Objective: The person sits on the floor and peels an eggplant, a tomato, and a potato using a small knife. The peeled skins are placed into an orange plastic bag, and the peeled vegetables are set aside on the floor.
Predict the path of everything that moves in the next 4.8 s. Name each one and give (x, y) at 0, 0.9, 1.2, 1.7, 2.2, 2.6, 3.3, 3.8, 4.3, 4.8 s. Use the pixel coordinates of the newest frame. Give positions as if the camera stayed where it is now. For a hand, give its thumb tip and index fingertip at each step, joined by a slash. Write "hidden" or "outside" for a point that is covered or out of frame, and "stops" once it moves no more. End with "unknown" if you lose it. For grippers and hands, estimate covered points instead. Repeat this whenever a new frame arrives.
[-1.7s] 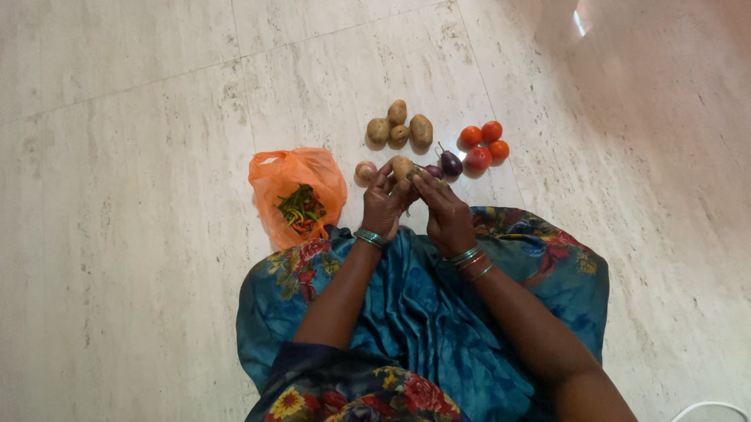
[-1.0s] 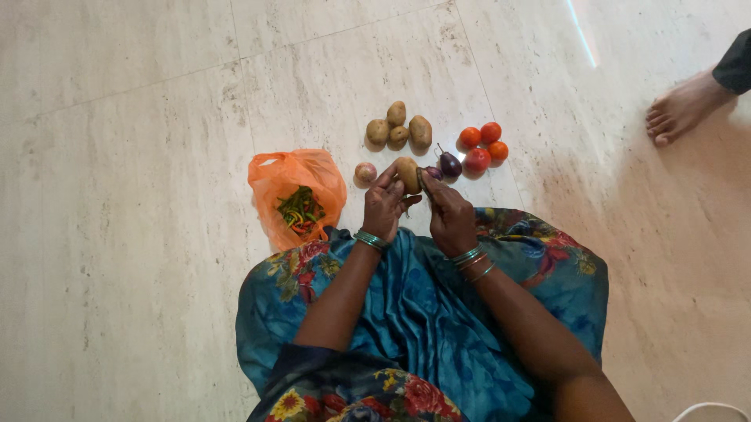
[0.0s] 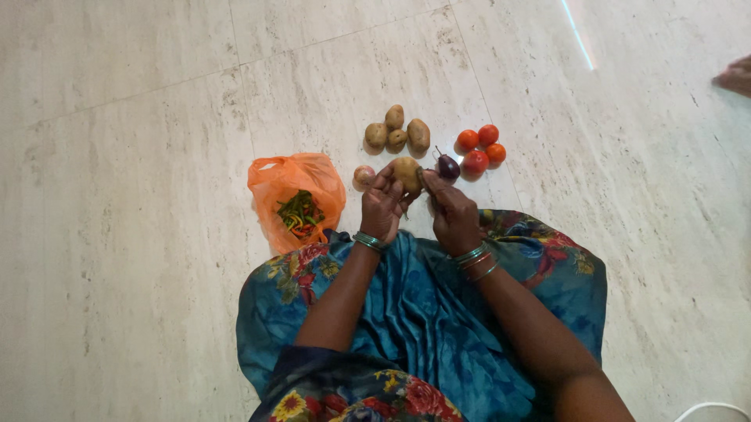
light brown oval potato: (407, 175) (430, 195) (406, 177) (413, 180) (417, 180) (427, 188) (410, 184) (413, 190) (427, 195) (420, 191)
small dark green scraping tool: (422, 179) (440, 182) (428, 183) (434, 192) (434, 189) (447, 186) (425, 190) (431, 194) (444, 186) (436, 193)
left hand: (399, 181)/(399, 162) (428, 204)/(428, 175) (407, 186)/(402, 164) (406, 182)/(404, 164) (409, 187)/(411, 166) (424, 196)/(419, 171) (403, 183)/(412, 169) (411, 188)/(410, 174) (418, 193)/(425, 177) (419, 189)/(421, 175)

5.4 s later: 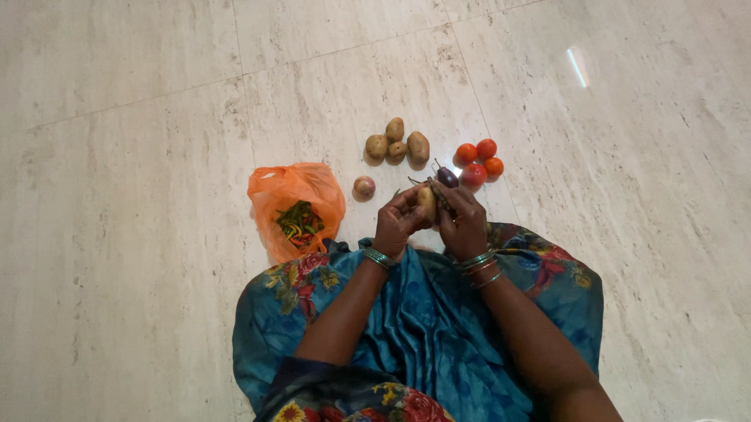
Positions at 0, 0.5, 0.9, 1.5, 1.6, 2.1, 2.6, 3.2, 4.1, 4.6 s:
light brown oval potato: (426, 205) (418, 201) (411, 195) (421, 202) (424, 204) (420, 200) (419, 200) (415, 197) stops
right hand: (443, 206)/(435, 180) (439, 210)/(430, 184) (433, 214)/(427, 189) (438, 208)/(432, 184) (440, 208)/(434, 183) (435, 210)/(431, 186) (434, 209)/(431, 186) (432, 214)/(427, 189) stops

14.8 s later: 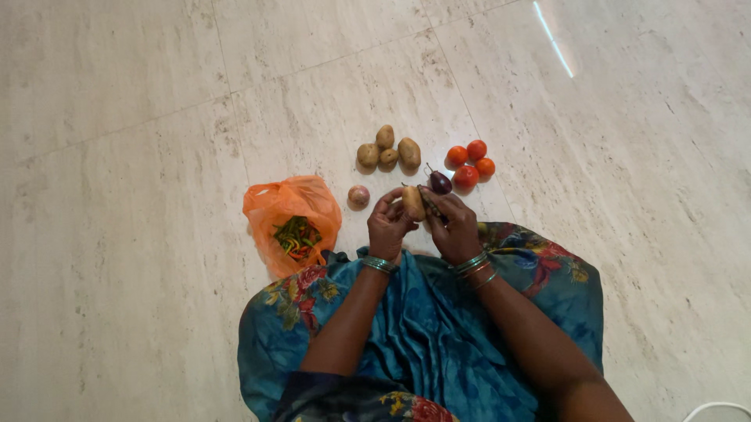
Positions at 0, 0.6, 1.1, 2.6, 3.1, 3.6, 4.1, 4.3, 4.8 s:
left hand: (414, 208)/(404, 189) (403, 198)/(407, 183) (408, 200)/(409, 185) (417, 207)/(420, 187) (424, 211)/(420, 188) (417, 209)/(418, 188) (409, 203)/(415, 183) (405, 198)/(409, 183) (414, 204)/(406, 189)

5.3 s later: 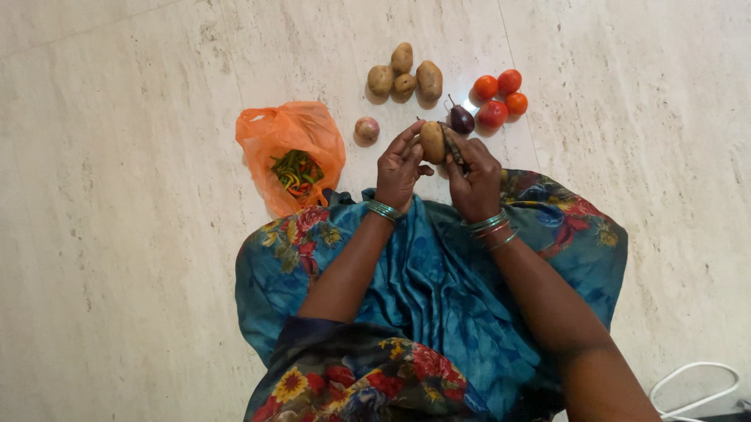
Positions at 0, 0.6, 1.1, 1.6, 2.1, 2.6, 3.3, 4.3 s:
light brown oval potato: (433, 142) (422, 138) (426, 138) (436, 145) (416, 143) (419, 137) (437, 149) (433, 144)
small dark green scraping tool: (453, 148) (438, 150) (446, 148) (454, 144) (433, 145) (440, 147) (456, 142) (451, 140)
left hand: (424, 145)/(424, 120) (423, 144)/(416, 127) (414, 140)/(420, 117) (429, 145)/(432, 131) (422, 145)/(421, 125) (424, 143)/(420, 121) (435, 156)/(437, 128) (436, 153)/(431, 125)
right hand: (450, 157)/(448, 131) (442, 164)/(435, 134) (448, 157)/(443, 131) (448, 150)/(447, 124) (442, 163)/(431, 132) (440, 158)/(435, 130) (455, 148)/(450, 119) (452, 147)/(446, 121)

